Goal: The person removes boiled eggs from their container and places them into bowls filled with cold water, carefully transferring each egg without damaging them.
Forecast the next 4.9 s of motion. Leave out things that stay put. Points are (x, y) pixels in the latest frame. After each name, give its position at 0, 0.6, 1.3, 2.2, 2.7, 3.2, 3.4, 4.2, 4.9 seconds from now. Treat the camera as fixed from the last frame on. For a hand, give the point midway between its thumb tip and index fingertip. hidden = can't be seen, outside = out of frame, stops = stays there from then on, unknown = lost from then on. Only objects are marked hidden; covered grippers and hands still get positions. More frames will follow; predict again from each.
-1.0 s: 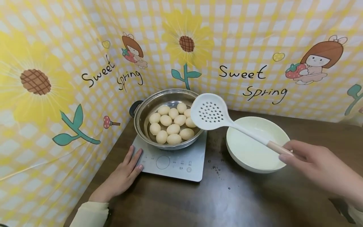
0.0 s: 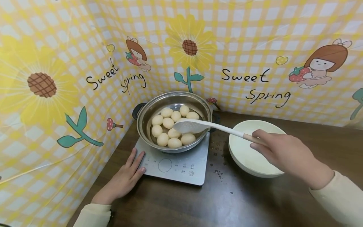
white slotted spoon: (210, 125) (209, 127) (206, 130) (205, 130) (205, 130) (206, 128) (207, 126) (247, 121) (271, 134)
boiled egg: (188, 139) (186, 142) (180, 143) (178, 142) (176, 140) (176, 133) (179, 131) (219, 117) (247, 129)
right hand: (245, 143) (246, 139) (239, 134) (236, 137) (232, 135) (236, 132) (239, 131) (284, 130) (310, 150)

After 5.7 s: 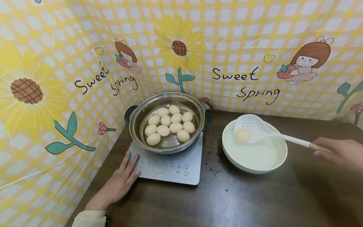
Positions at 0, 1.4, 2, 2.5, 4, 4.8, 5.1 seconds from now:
white slotted spoon: (269, 132) (250, 119) (210, 121) (203, 125) (194, 134) stops
boiled egg: (243, 136) (235, 151) stops
boiled egg: (183, 136) (183, 136) (183, 136) (183, 136) (164, 143) (168, 141) (176, 135)
right hand: (303, 148) (285, 141) (246, 139) (236, 138) (222, 140) stops

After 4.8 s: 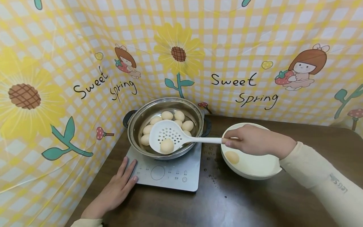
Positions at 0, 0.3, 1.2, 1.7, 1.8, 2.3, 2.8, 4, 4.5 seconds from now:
white slotted spoon: (190, 139) (190, 138) (219, 132) (250, 140) (254, 142) (261, 148) (264, 145) (262, 127) (229, 122)
boiled egg: (167, 146) (175, 139) (207, 129) (240, 135) (244, 136) (252, 143) (252, 142) (251, 153) (251, 153)
right hand: (218, 144) (220, 144) (256, 143) (287, 155) (289, 157) (294, 166) (295, 164) (297, 150) (264, 145)

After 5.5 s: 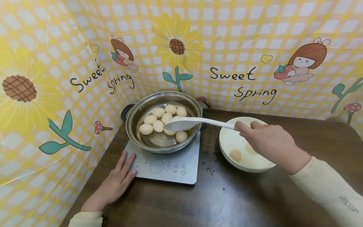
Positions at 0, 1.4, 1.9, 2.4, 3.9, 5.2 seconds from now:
white slotted spoon: (201, 120) (188, 132) (190, 132) (190, 135) (246, 134) (267, 127)
boiled egg: (181, 136) (168, 139) (169, 136) (169, 137) (229, 130) (248, 130)
right hand: (234, 133) (220, 139) (217, 138) (220, 142) (285, 152) (301, 146)

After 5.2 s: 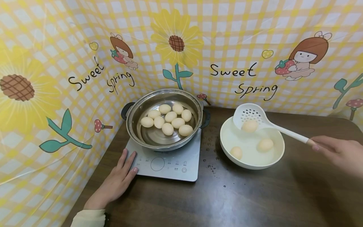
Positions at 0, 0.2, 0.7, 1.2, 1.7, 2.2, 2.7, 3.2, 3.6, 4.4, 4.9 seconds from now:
white slotted spoon: (268, 124) (270, 123) (270, 121) (251, 119) (218, 114) (201, 113) (200, 120) (193, 127) (189, 128) stops
boiled egg: (250, 126) (251, 127) (246, 153) stops
boiled egg: (185, 130) (185, 130) (185, 130) (185, 130) (185, 130) (185, 130) (185, 130) (168, 140) (162, 140) (157, 140) (159, 136)
right hand: (303, 142) (304, 141) (304, 141) (286, 138) (252, 130) (234, 126) (230, 128) (225, 133) (219, 134) stops

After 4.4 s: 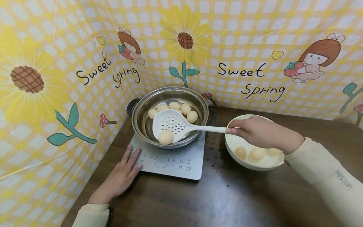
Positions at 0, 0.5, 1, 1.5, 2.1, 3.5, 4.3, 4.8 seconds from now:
white slotted spoon: (192, 127) (193, 128) (201, 124) (219, 125) (249, 124) (268, 135) (272, 126) (265, 121)
boiled egg: (166, 137) (168, 133) (175, 126) (192, 124) (224, 120) (242, 134) (241, 145) (241, 145)
right hand: (222, 132) (224, 133) (235, 131) (255, 133) (289, 136) (302, 150) (308, 145) (300, 141)

